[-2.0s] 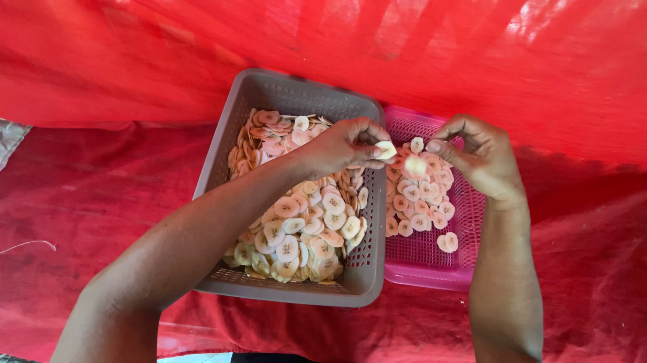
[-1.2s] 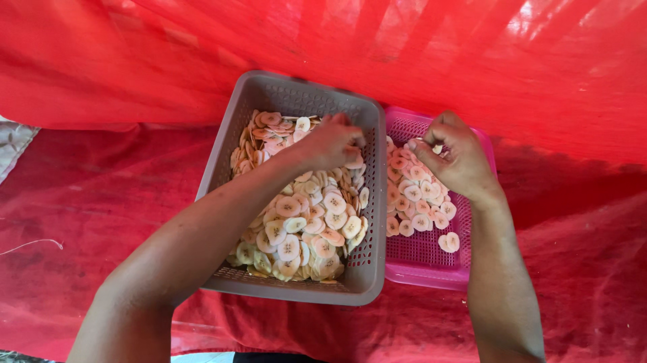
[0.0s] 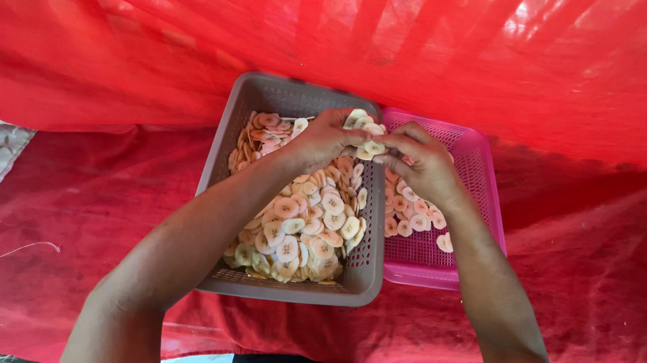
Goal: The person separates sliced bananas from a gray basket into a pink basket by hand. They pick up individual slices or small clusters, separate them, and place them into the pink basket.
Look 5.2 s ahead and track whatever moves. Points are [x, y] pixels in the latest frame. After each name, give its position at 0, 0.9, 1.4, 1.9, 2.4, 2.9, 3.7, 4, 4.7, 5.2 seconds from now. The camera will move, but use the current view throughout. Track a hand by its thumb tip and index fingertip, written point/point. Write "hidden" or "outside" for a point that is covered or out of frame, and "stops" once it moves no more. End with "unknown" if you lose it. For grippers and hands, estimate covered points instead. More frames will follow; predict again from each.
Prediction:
cluster of banana slices: [364, 134] [372, 138] [375, 142] [375, 142] [374, 143] [372, 144] [372, 145] [368, 142] [369, 142] [366, 138]
left hand: [369, 133]/[375, 124] [370, 135]/[378, 128] [371, 138]/[382, 133] [369, 136]/[383, 134] [369, 137]/[382, 136] [364, 135]/[378, 133] [369, 136]/[380, 135] [377, 143]/[379, 137] [381, 156]/[380, 137] [377, 139]/[377, 134]
right hand: [379, 163]/[375, 140] [397, 164]/[394, 139] [401, 142]/[397, 137] [387, 156]/[395, 140] [390, 142]/[392, 139] [426, 142]/[430, 131] [405, 134]/[401, 130] [393, 143]/[391, 132] [396, 144]/[397, 139] [428, 128]/[435, 121]

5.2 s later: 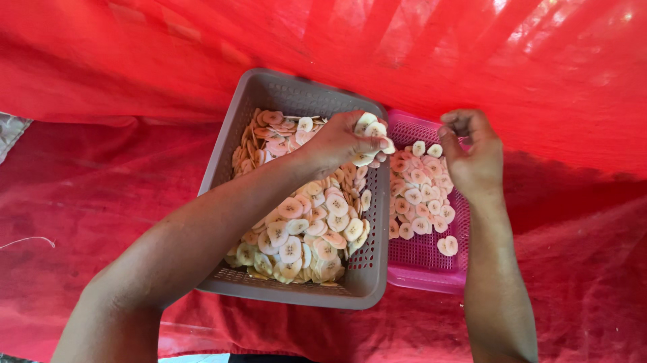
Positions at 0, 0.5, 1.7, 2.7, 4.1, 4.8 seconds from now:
cluster of banana slices: [372, 137] [370, 140] [375, 133] [383, 138] [385, 138] [419, 150]
left hand: [384, 139]/[384, 133] [380, 127]/[386, 134] [375, 133]/[384, 126] [377, 141]/[389, 130] [381, 137]/[386, 129] [370, 111]/[374, 115]
right hand: [437, 130]/[444, 122] [411, 145]/[416, 138] [445, 134]/[446, 125] [410, 143]/[409, 130] [427, 152]/[423, 140] [438, 142]/[430, 136]

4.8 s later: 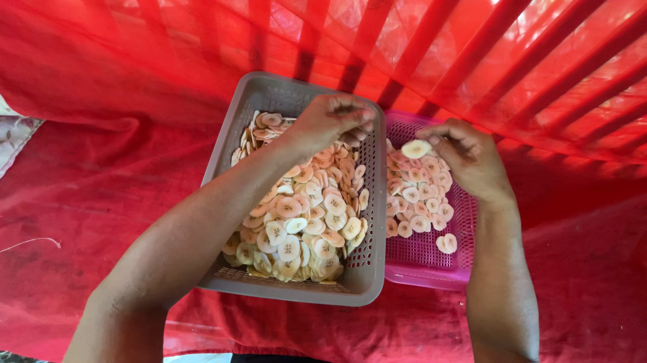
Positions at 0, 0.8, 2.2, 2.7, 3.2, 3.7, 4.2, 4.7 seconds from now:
single banana slice: hidden hidden hidden [388, 145] [431, 125] hidden hidden hidden
single banana slice: hidden hidden hidden hidden hidden hidden [380, 150] [449, 138]
left hand: [366, 112]/[371, 116] [288, 146]/[294, 119] [380, 135]/[388, 133] [375, 151]/[393, 133] [378, 134]/[389, 126] [370, 102]/[391, 127] stops
right hand: [434, 141]/[426, 135] [412, 153]/[402, 145] [394, 157]/[389, 140] [399, 149]/[404, 141] [436, 133]/[444, 123] [387, 172]/[392, 144] [386, 153]/[386, 145] [453, 126]/[467, 130]

